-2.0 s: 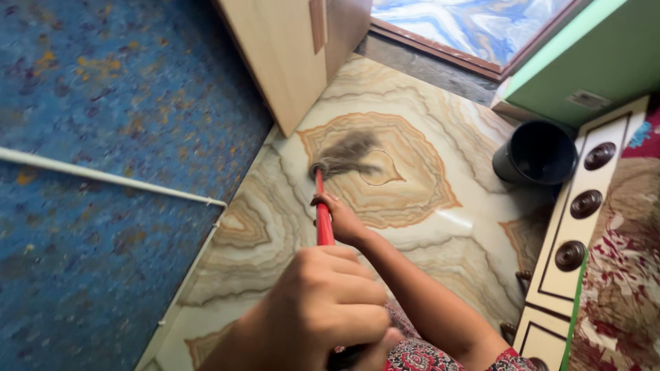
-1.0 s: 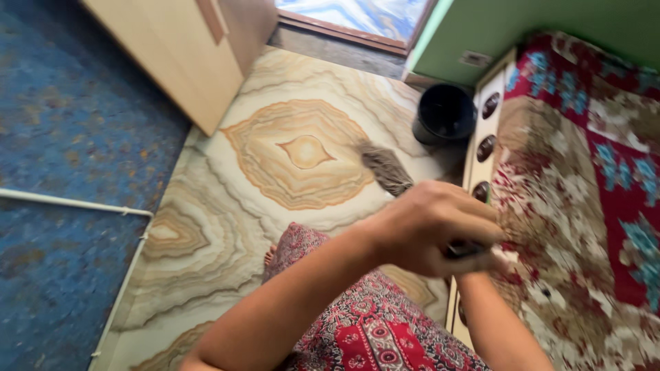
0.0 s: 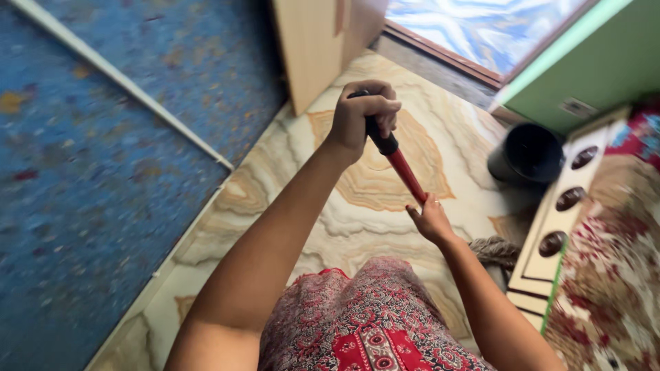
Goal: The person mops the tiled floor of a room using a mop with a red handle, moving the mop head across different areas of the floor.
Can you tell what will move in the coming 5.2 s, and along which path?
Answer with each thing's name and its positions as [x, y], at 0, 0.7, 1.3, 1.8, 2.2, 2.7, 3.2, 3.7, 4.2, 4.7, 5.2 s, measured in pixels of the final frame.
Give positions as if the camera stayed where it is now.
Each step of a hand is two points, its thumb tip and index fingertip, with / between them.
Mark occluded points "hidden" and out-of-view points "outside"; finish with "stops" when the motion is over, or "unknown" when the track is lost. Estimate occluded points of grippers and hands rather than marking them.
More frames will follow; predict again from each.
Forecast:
red-handled string mop: [420, 196] [298, 184] [449, 248] [467, 268] [431, 231] [323, 165] [287, 174] [470, 246] [491, 261] [426, 192] [430, 192]
left hand: [393, 105]/[379, 117] [231, 84]/[219, 99] [465, 199]/[457, 201] [499, 233]/[489, 231] [465, 193]/[449, 194] [347, 209]/[329, 195] [346, 206]/[326, 192] [484, 312]/[471, 286] [482, 298]/[470, 275] [438, 253]/[430, 242] [502, 241]/[493, 237]
right hand: [406, 207]/[423, 197] [302, 184]/[314, 185] [441, 246]/[451, 248] [459, 267]/[469, 270] [425, 233]/[444, 231] [337, 177]/[337, 176] [314, 189]/[321, 186] [440, 238]/[449, 242] [452, 268]/[471, 254] [402, 200]/[412, 189] [382, 201]/[393, 201]

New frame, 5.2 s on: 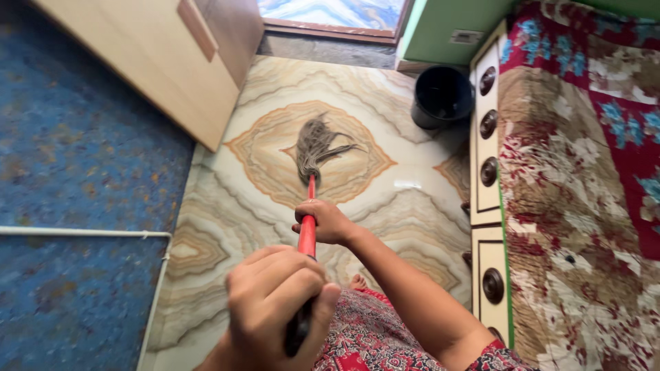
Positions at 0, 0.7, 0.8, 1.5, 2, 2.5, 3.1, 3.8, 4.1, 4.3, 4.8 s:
red-handled string mop: [309, 218] [491, 278] [491, 283] [416, 217] [471, 252] [430, 327] [386, 209] [413, 291] outside outside [378, 274]
left hand: [335, 286]/[319, 291] [536, 296]/[508, 289] [546, 306]/[513, 295] [563, 336]/[531, 326] [607, 320]/[566, 299] [458, 244]/[434, 262] [382, 274]/[365, 273] [415, 297]/[405, 283] [426, 368]/[421, 351] [421, 365]/[411, 344] [325, 328]/[311, 302]
right hand: [295, 229]/[307, 222] [452, 285]/[452, 277] [447, 282]/[449, 278] [375, 226]/[379, 216] [421, 260]/[426, 256] [402, 350]/[414, 337] [384, 215]/[386, 200] [393, 292]/[401, 291] outside/[388, 363] [367, 370]/[374, 365] [372, 261]/[377, 260]

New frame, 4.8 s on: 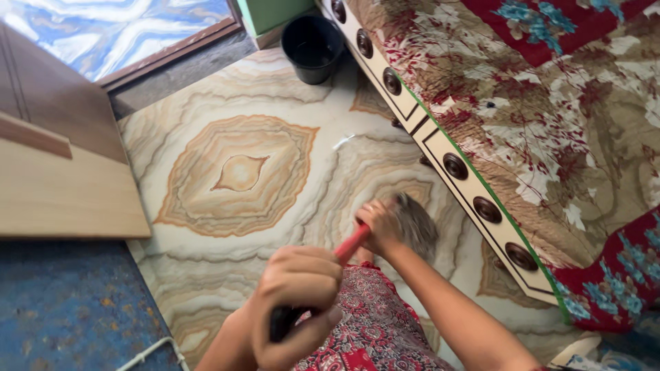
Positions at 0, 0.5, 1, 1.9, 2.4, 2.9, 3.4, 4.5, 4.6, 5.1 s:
red-handled string mop: [361, 235] [274, 219] [304, 153] [402, 79] [366, 78] [297, 128] [297, 86] [263, 105] [254, 94] [260, 82]
left hand: [332, 320]/[305, 309] [291, 304]/[254, 319] [300, 176]/[285, 179] [443, 56]/[423, 50] [476, 90]/[452, 91] [382, 119]/[366, 121] [303, 68]/[280, 74] [200, 93]/[171, 93] [209, 95]/[183, 97] [216, 58]/[192, 59]
right hand: [356, 225]/[359, 222] [272, 225]/[282, 219] [299, 172]/[309, 170] [379, 121]/[388, 116] [344, 119]/[351, 113] [296, 173]/[300, 163] [301, 129]/[310, 124] [279, 134]/[290, 136] [270, 124]/[279, 124] [280, 114]/[281, 112]

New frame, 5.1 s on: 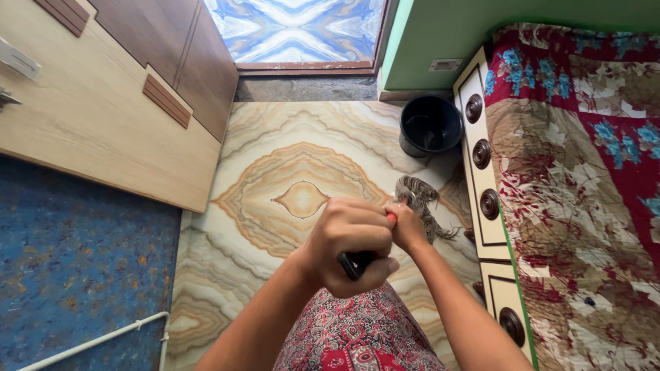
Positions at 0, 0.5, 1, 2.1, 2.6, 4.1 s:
red-handled string mop: [392, 218] [435, 292] [412, 313] [401, 268] [463, 367] outside
left hand: [389, 268]/[365, 258] [437, 293]/[417, 277] [403, 301]/[396, 292] [403, 248]/[384, 253] [468, 327]/[458, 326] outside
right hand: [382, 219]/[383, 215] [426, 294]/[432, 292] [411, 326]/[418, 311] [387, 257]/[393, 246] [450, 360]/[455, 349] [448, 354]/[455, 348]

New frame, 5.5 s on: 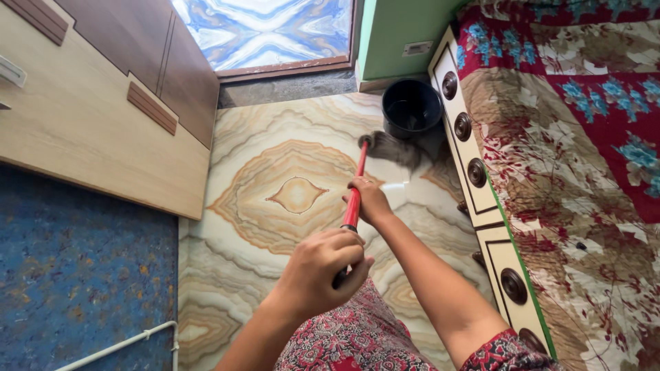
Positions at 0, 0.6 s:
red-handled string mop: [355, 196] [399, 260]
left hand: [371, 260]/[355, 264] [382, 237]/[361, 243]
right hand: [345, 198]/[352, 188] [386, 270]/[397, 269]

